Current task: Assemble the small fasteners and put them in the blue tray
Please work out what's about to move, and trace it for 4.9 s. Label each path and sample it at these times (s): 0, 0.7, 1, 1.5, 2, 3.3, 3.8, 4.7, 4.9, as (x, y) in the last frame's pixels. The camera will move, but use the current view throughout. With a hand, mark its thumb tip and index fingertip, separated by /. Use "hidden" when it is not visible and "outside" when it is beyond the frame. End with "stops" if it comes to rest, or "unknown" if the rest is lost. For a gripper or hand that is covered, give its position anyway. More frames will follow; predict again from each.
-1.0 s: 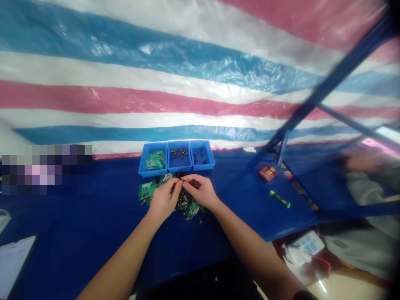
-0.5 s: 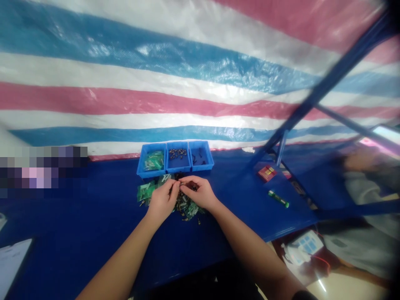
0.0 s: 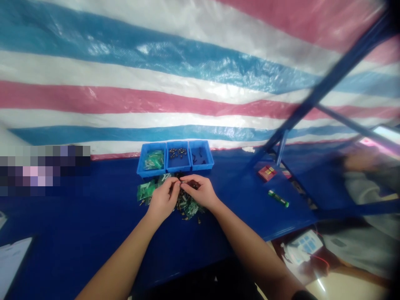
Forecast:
small black fastener: (181, 182) (180, 182) (180, 182) (188, 167) hidden hidden hidden hidden hidden
left hand: (179, 184)/(180, 184) (179, 184)/(180, 184) (178, 183)/(178, 189) (176, 183)/(177, 187) (177, 183)/(178, 188) (180, 185)/(181, 188) (175, 182)/(175, 178) stops
right hand: (182, 186)/(180, 179) (182, 186)/(180, 180) (181, 187)/(178, 182) (188, 169)/(185, 166) (186, 168)/(184, 160) (179, 185)/(178, 184) (179, 180)/(178, 182) (180, 175)/(180, 173) (180, 175)/(180, 174)

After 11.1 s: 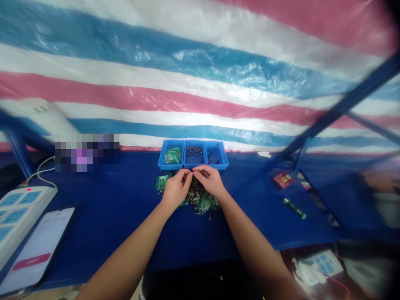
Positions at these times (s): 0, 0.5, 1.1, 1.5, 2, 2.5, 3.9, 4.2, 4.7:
small black fastener: (192, 171) (194, 173) (193, 180) (205, 165) (208, 162) (213, 158) hidden hidden hidden
right hand: (195, 174)/(193, 171) (196, 177)/(194, 176) (196, 183)/(192, 182) (207, 166)/(205, 164) (209, 164)/(207, 162) (215, 160)/(216, 157) (210, 167)/(206, 163) (204, 172)/(201, 170) (203, 175)/(201, 174)

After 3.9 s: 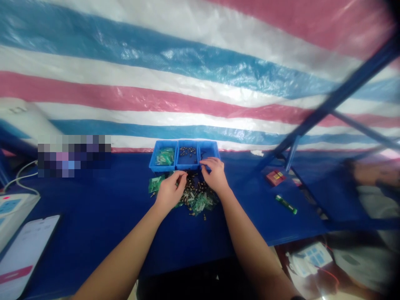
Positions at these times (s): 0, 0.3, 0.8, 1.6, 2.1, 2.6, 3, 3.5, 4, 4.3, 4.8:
small black fastener: hidden hidden (196, 173) (188, 173) stops
right hand: (204, 167)/(200, 164) (199, 173)/(195, 170) (197, 176)/(196, 174) (189, 176)/(186, 172) (188, 177)/(184, 173) stops

